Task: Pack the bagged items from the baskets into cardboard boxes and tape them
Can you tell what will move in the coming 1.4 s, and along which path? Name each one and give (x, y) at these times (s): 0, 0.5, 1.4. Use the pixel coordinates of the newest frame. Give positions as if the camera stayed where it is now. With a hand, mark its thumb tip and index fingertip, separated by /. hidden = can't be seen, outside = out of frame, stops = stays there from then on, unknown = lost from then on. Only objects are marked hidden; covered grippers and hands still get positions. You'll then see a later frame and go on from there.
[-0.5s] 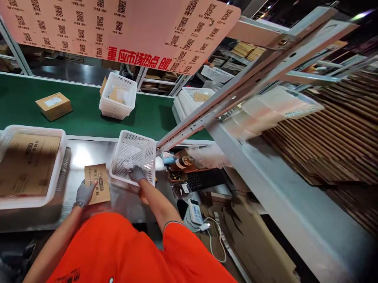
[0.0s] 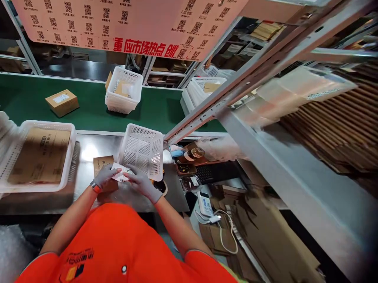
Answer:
white shipping label: (121, 173) (123, 181) (110, 173)
left hand: (120, 167)/(118, 167) (122, 183)/(119, 184) (118, 180)/(115, 177)
right hand: (128, 178)/(124, 171) (128, 174)/(129, 176) (122, 185)/(117, 185)

